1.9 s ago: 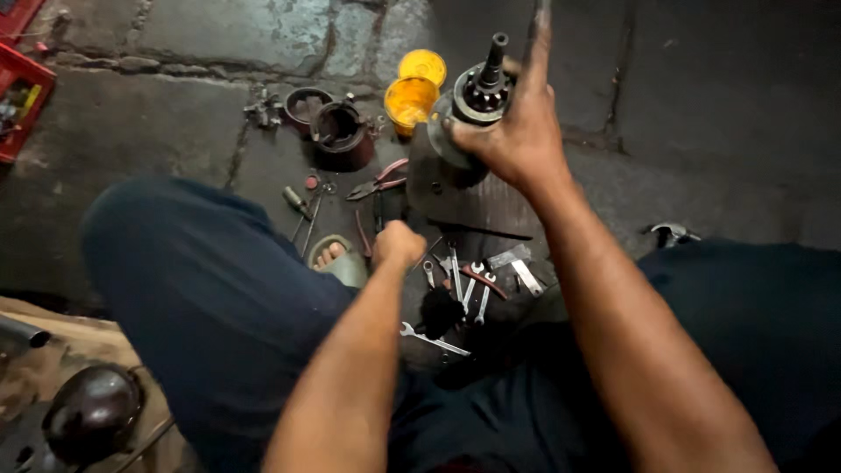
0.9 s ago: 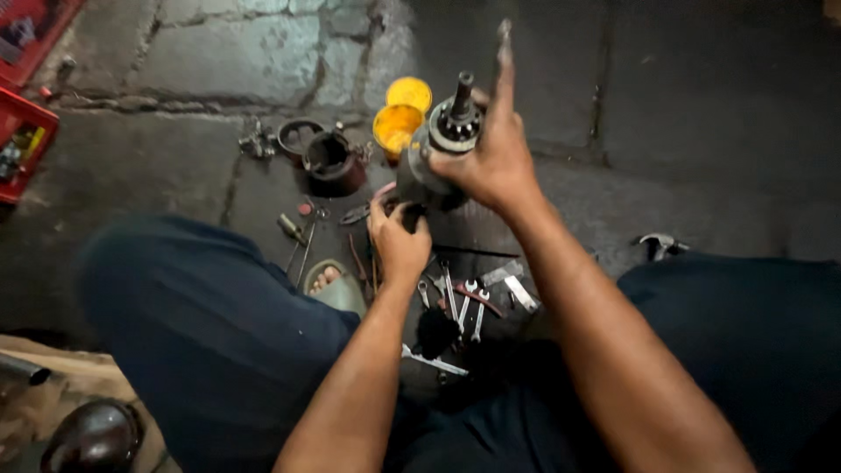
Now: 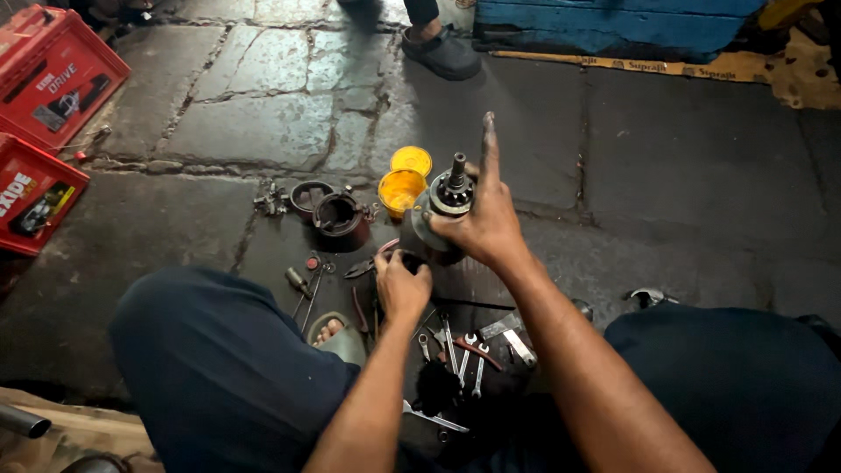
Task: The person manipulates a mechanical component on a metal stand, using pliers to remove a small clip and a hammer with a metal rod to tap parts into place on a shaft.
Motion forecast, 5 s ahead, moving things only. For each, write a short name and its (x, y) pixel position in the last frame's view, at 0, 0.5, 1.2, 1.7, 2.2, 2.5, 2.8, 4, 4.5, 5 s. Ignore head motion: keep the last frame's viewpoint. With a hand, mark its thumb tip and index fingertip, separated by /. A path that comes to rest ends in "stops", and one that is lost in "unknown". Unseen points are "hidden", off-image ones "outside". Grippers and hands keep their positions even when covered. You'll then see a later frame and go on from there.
starter motor armature with pinion gear and flange: (443, 208) (443, 203) (440, 204) (456, 201) (462, 200) (461, 202) (458, 206) (434, 202) (424, 206) (433, 195)
small metal ring collar: hidden hidden (384, 214) (448, 153) (458, 172) (455, 168) (452, 172) hidden hidden hidden
left hand: (424, 266)/(409, 256) (429, 262)/(416, 251) (386, 212)/(381, 211) (444, 158)/(444, 142) (451, 174)/(456, 156) (453, 171)/(452, 149) (451, 177)/(445, 158) (379, 295)/(372, 296) (394, 253)/(387, 251) (379, 268)/(378, 253)
right hand: (432, 213)/(498, 116) (431, 210)/(494, 119) (425, 211)/(490, 118) (427, 211)/(499, 117) (438, 190)/(497, 116) (434, 197)/(494, 119) (431, 206)/(491, 119) (427, 212)/(478, 133) (412, 221)/(454, 131) (421, 220)/(464, 131)

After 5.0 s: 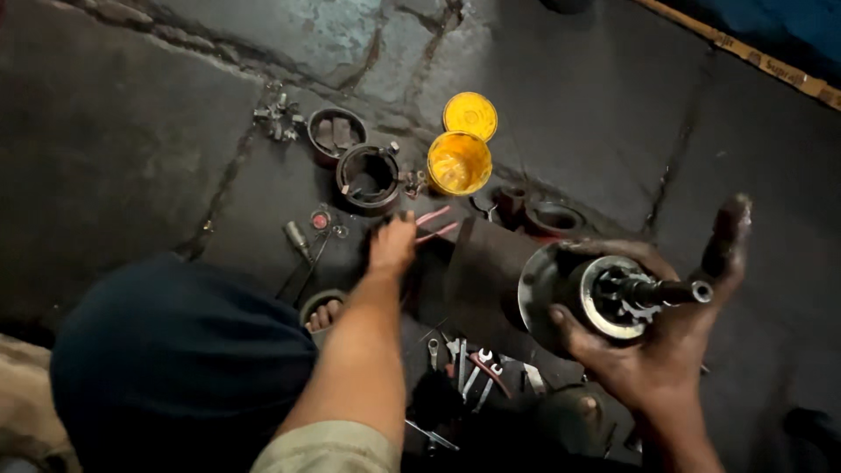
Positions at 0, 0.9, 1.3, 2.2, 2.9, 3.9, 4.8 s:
starter motor armature with pinion gear and flange: (598, 297) (601, 298) (601, 322) (584, 309) (593, 309) (575, 285) (582, 282)
red-handled combination pliers: (415, 230) (434, 359) (596, 402) (573, 363) (573, 363) (633, 410) outside
left hand: (405, 239)/(408, 221) (457, 369)/(436, 352) (585, 400)/(582, 371) (573, 364)/(514, 258) (591, 362)/(577, 274) (588, 353)/(571, 282) (581, 352)/(570, 282)
right hand: (550, 311)/(728, 230) (564, 299)/(747, 191) (566, 327)/(742, 204) (536, 319)/(756, 222) (640, 370)/(636, 281) (625, 374)/(630, 382) outside

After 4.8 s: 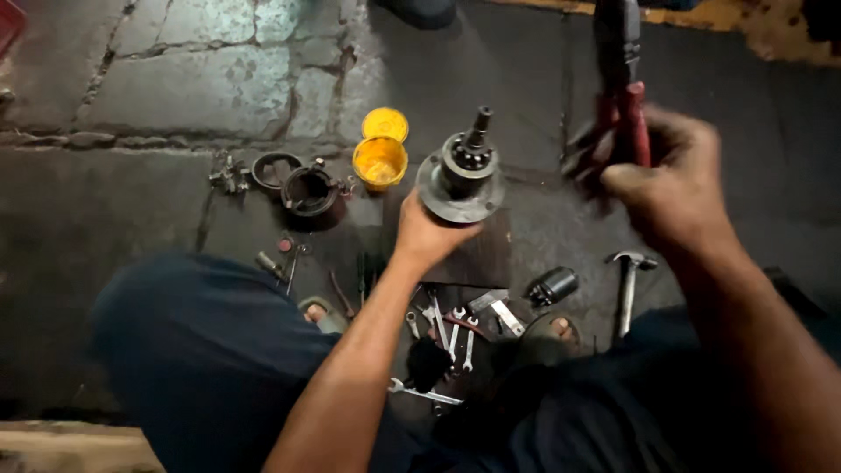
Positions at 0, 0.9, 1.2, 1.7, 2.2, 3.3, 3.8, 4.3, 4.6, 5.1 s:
starter motor armature with pinion gear and flange: (463, 177) (459, 182) (458, 181) (456, 182) (448, 178) (435, 186) (444, 194) (437, 188) (423, 178) (438, 181)
red-handled combination pliers: (623, 92) (487, 239) (499, 238) stops
black rag: (427, 363) (427, 363) (427, 363) (425, 354) (429, 337) (461, 344) (472, 348) (450, 332) (451, 334) (445, 326)
left hand: (481, 225)/(457, 182) (478, 226)/(448, 173) (476, 224)/(442, 164) (472, 224)/(444, 172) (469, 226)/(444, 182) (468, 233)/(446, 194) (471, 235)/(444, 187) (468, 232)/(442, 190) (464, 221)/(433, 168) (470, 223)/(452, 179)
right hand: (613, 179)/(595, 151) (497, 267)/(506, 263) (471, 376)/(471, 360) (441, 345)/(438, 327) (436, 334)/(444, 329) (442, 326)/(445, 320) (459, 318)/(465, 313) (445, 324)/(450, 320) (442, 322)/(445, 313) (439, 323)/(444, 309)

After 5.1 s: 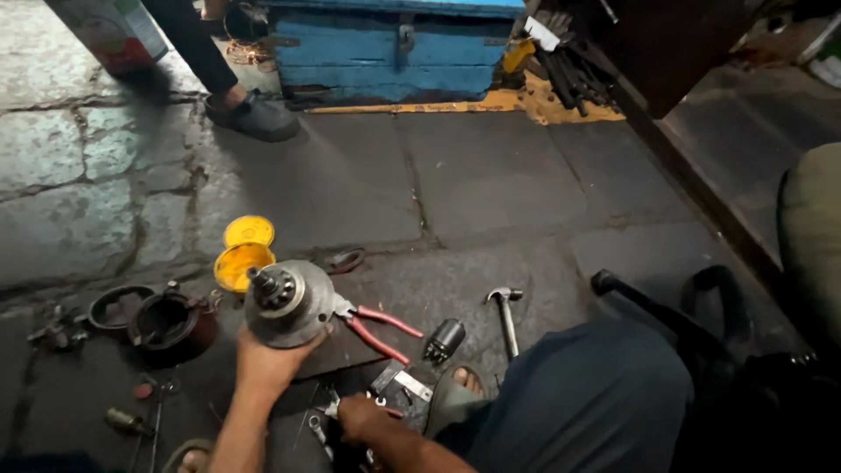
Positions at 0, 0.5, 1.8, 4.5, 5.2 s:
starter motor armature with pinion gear and flange: (286, 300) (299, 300) (307, 286) (297, 266) (326, 303)
red-handled combination pliers: (368, 323) (368, 323) (419, 208) (314, 234) (368, 266)
black rag: (347, 444) outside outside stops
right hand: (344, 442)/(347, 423) (333, 470)/(341, 449) (432, 266)/(403, 237) (411, 257)/(394, 251) (411, 282)/(409, 272)

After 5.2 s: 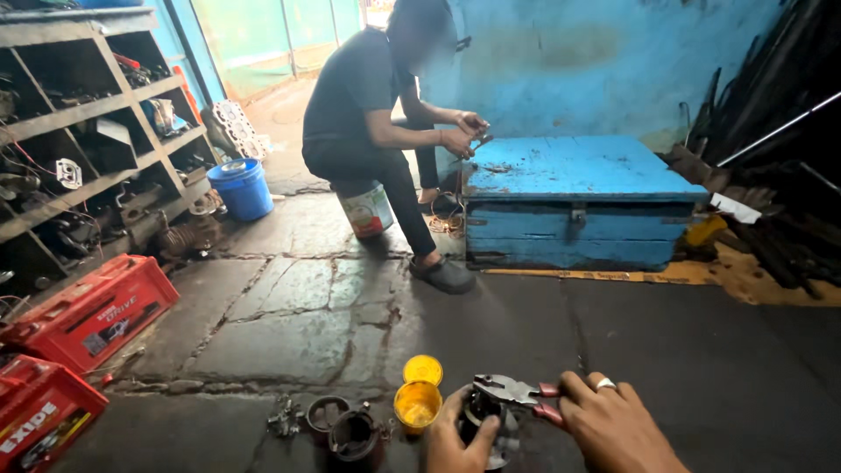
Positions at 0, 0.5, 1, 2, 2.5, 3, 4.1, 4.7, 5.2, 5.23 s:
red-handled combination pliers: (528, 395) (530, 391) (570, 361) (542, 365) (541, 365) (544, 364) (533, 394) (523, 383) (528, 391) (528, 391)
left hand: (490, 421)/(476, 388) (491, 412)/(473, 378) (487, 408)/(472, 373) (478, 398)/(479, 384) (479, 398)/(482, 383) (462, 390)/(470, 378) (476, 405)/(478, 374) (394, 424)/(396, 412) (398, 431)/(397, 424) (399, 431)/(397, 424)
right hand: (573, 424)/(570, 412) (586, 422)/(553, 389) (606, 405)/(568, 370) (586, 405)/(551, 372) (581, 401)/(552, 373) (585, 402)/(552, 373) (595, 416)/(562, 393) (574, 406)/(560, 393) (585, 416)/(562, 400) (586, 417)/(562, 401)

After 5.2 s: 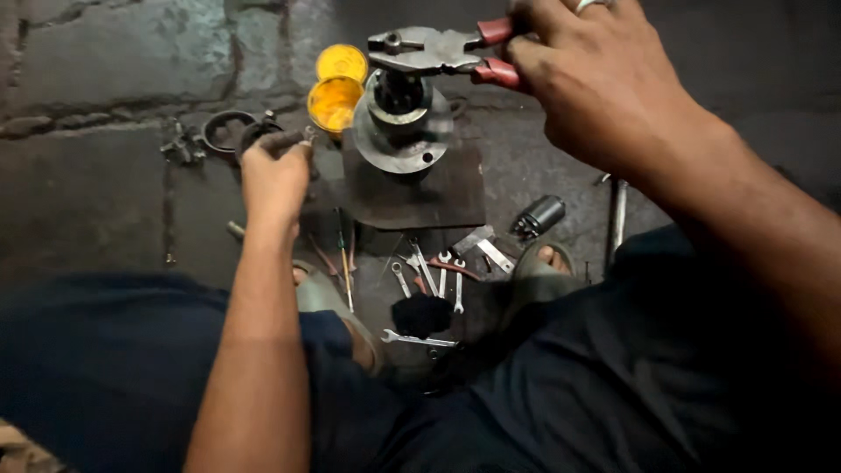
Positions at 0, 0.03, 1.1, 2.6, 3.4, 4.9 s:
starter motor armature with pinion gear and flange: (401, 121) (402, 121) (410, 139) (406, 122) (400, 112) (406, 128)
red-handled combination pliers: (470, 54) (470, 55) (475, 88) (476, 105) (464, 78) (467, 84)
steel claw hammer: (618, 215) (618, 215) hidden hidden (614, 216) (429, 200)
left hand: (308, 144)/(306, 138) (308, 144)/(306, 137) (414, 144)/(388, 89) (448, 101)/(429, 76) (443, 76)/(427, 54) (438, 71)/(422, 55)
right hand: (552, 79)/(520, 61) (553, 80)/(520, 62) (546, 119)/(508, 79) (514, 161)/(505, 109) (592, 223)/(596, 238) (521, 144)/(528, 30)

